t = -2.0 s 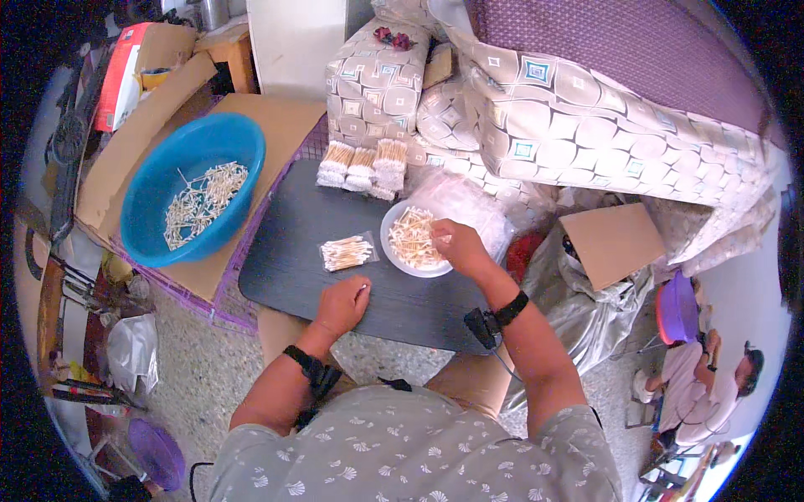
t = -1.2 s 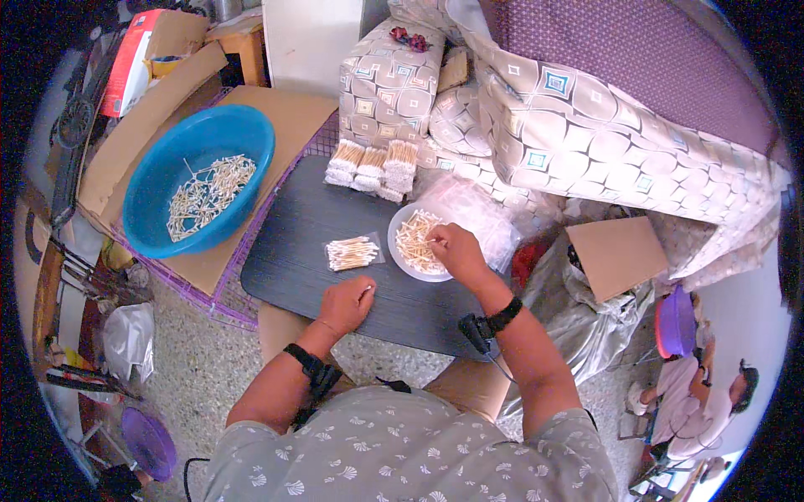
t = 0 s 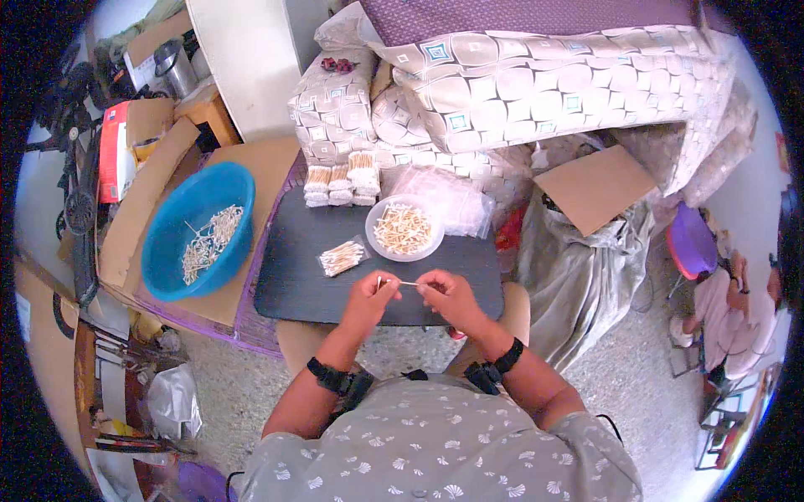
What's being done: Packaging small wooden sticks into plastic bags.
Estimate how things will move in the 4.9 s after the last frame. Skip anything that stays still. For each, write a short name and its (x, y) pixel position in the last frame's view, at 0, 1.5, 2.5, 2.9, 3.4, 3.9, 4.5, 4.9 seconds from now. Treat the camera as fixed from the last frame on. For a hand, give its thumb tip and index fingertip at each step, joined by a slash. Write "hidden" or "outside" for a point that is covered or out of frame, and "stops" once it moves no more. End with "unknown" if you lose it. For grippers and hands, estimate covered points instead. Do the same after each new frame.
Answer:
small bunch of cotton swabs: (379, 282) (394, 294) (388, 286) (385, 283) (389, 286) stops
wooden cotton swab: (410, 284) (426, 282) (407, 299) (406, 296) (408, 297) (407, 295) (407, 294) (406, 289)
left hand: (397, 281)/(399, 286) (413, 302)/(410, 305) (402, 285)/(410, 288) (399, 283)/(406, 284) (404, 286)/(410, 288) stops
right hand: (421, 287)/(420, 287) (421, 290)/(421, 293) (410, 311)/(415, 310) (414, 304)/(412, 306) stops

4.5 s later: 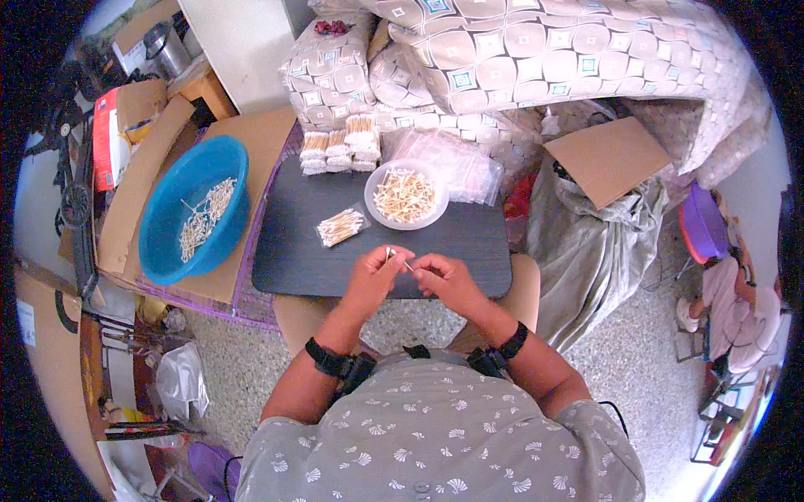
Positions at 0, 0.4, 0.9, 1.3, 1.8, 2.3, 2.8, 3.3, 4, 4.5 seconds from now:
small bunch of cotton swabs: (388, 255) (393, 252) (388, 250) (375, 243) (368, 250) (370, 252) (367, 247) (383, 253) (385, 264) (390, 268)
wooden cotton swab: hidden hidden hidden hidden hidden (408, 184) (437, 213) (409, 255) (419, 261) (421, 261)
left hand: (404, 257)/(410, 259) (406, 257)/(415, 256) (397, 252)/(409, 255) (379, 244)/(392, 252) (370, 248)/(369, 247) (372, 251)/(371, 249) (370, 248)/(369, 246) (395, 253)/(401, 264) (402, 267)/(400, 271) (405, 272)/(403, 278)
right hand: (415, 274)/(415, 274) (415, 274)/(416, 273) (411, 273)/(411, 272) (423, 261)/(419, 260) (428, 209)/(426, 198) (405, 188)/(408, 184) (433, 212)/(433, 211) (424, 256)/(421, 254) (417, 263)/(415, 264) (416, 267)/(412, 266)

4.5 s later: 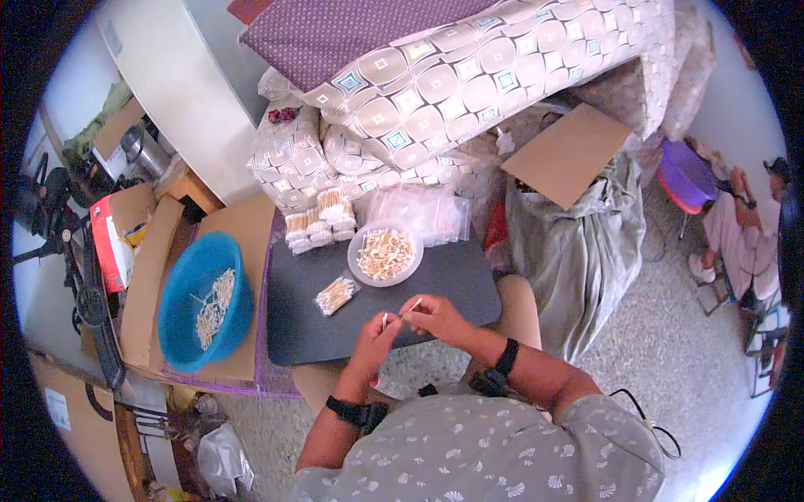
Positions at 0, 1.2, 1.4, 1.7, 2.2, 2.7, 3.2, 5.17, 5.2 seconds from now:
small bunch of cotton swabs: (384, 321) (382, 313) (377, 310) (380, 312) (380, 312) (373, 309) (369, 312) (369, 302) (369, 303)
wooden cotton swab: (411, 309) (404, 326) (400, 322) (401, 319) (396, 315) (391, 322) (386, 327) hidden hidden
left hand: (398, 322)/(399, 327) (398, 312)/(404, 315) (394, 309)/(399, 311) (396, 309)/(399, 310) (396, 310)/(402, 313) (380, 307)/(393, 318) (376, 309)/(390, 321) (362, 304)/(364, 305) (364, 304)/(365, 306)
right hand: (406, 315)/(404, 315) (403, 331)/(408, 336) (404, 329)/(406, 332) (403, 329)/(409, 329) (404, 329)/(408, 322) (415, 306)/(408, 291) (700, 377)/(723, 315) (410, 220)/(389, 200) (382, 224)/(368, 210)

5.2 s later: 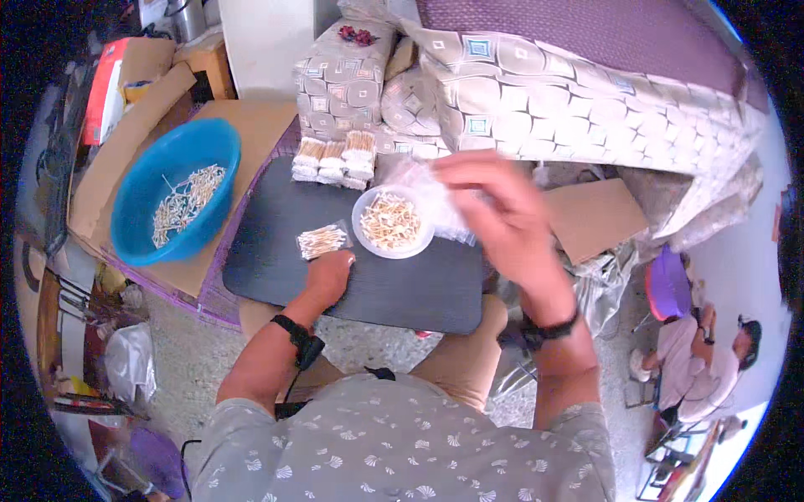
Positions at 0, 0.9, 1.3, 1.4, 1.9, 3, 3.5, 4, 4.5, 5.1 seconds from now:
small bunch of cotton swabs: (350, 261) (356, 259) (354, 258) (352, 257) (352, 259) (366, 273) (366, 275) (353, 266) (356, 269) (361, 264)
wooden cotton swab: hidden hidden (412, 202) (411, 209) (385, 261) (389, 274) (388, 276) (383, 269) (379, 276) (372, 278)
left hand: (345, 260)/(345, 262) (355, 262)/(353, 263) (351, 261)/(349, 262) (351, 259)/(349, 260) (369, 260)/(375, 261) (382, 279)/(380, 278) (383, 283)/(377, 282) (374, 270)/(373, 270) stops
right hand: (475, 212)/(469, 190) (401, 204)/(407, 199) (414, 208)/(416, 203) (411, 216)/(412, 213) (390, 276)/(392, 272) (394, 274)/(396, 272) (390, 276)/(391, 275) (394, 273)/(394, 272) (383, 283)/(385, 280) (386, 285)/(387, 279)

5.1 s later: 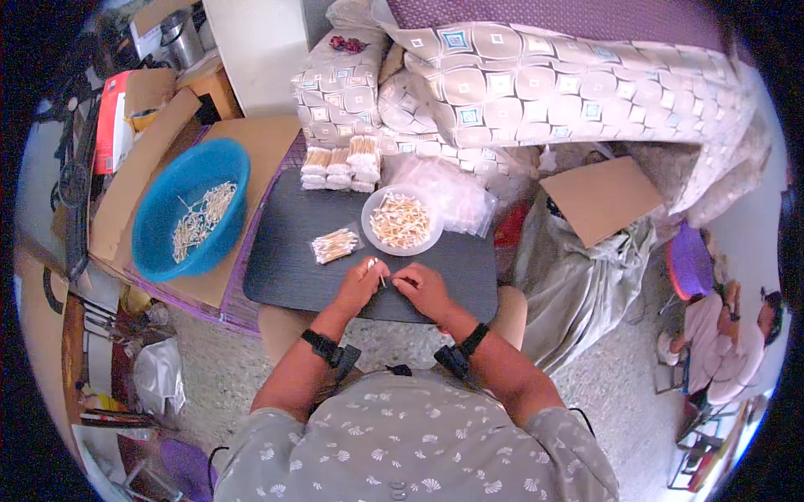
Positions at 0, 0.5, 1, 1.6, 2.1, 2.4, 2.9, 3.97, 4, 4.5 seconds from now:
wooden cotton swab: hidden hidden hidden (391, 190) (417, 222) (399, 256) (391, 263) (410, 263) (410, 263) (392, 269)
left hand: (381, 266)/(385, 276) (379, 260)/(383, 264) (387, 267)/(390, 269) (386, 266)/(392, 267) (378, 258)/(385, 259) (374, 253)/(380, 254) (380, 256)/(383, 257) (396, 274)/(390, 273) (394, 272)/(389, 273) (388, 263)/(392, 262)
right hand: (395, 284)/(396, 279) (419, 226)/(417, 221) (384, 201)/(387, 195) (396, 193)/(399, 190) (414, 220)/(419, 218) (400, 262)/(402, 261) (395, 273)/(398, 270) (402, 267)/(401, 268) (402, 266)/(400, 267) (393, 277)/(394, 272)

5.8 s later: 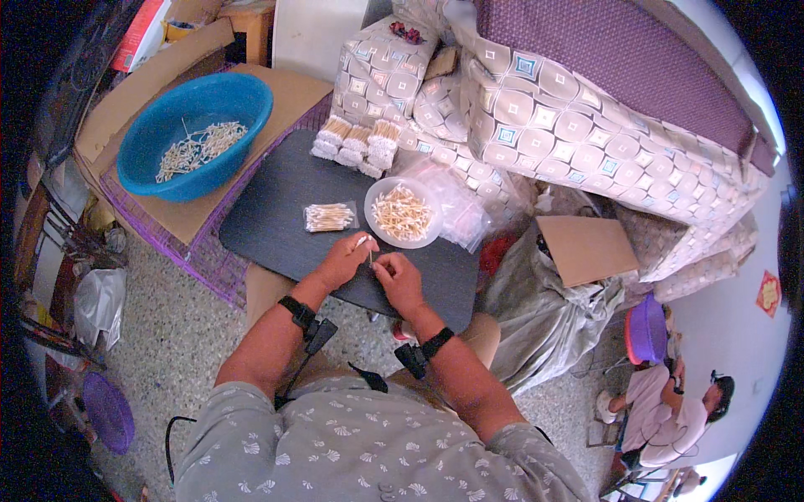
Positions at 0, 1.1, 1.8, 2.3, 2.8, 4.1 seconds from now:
small bunch of cotton swabs: (361, 242) (361, 238) (369, 254) (366, 253) (366, 256) (371, 258)
wooden cotton swab: hidden (442, 208) (394, 255) (394, 262) (394, 262) (389, 269)
left hand: (374, 245)/(375, 251) (369, 241)/(377, 242) (384, 257)/(385, 254) (381, 256)/(381, 254) (382, 258)/(381, 255) (386, 262)/(389, 260)
right hand: (376, 266)/(381, 266) (436, 207)/(438, 203) (406, 264)/(405, 261) (399, 269)/(401, 267) (400, 269)/(403, 266) (389, 276)/(390, 270)

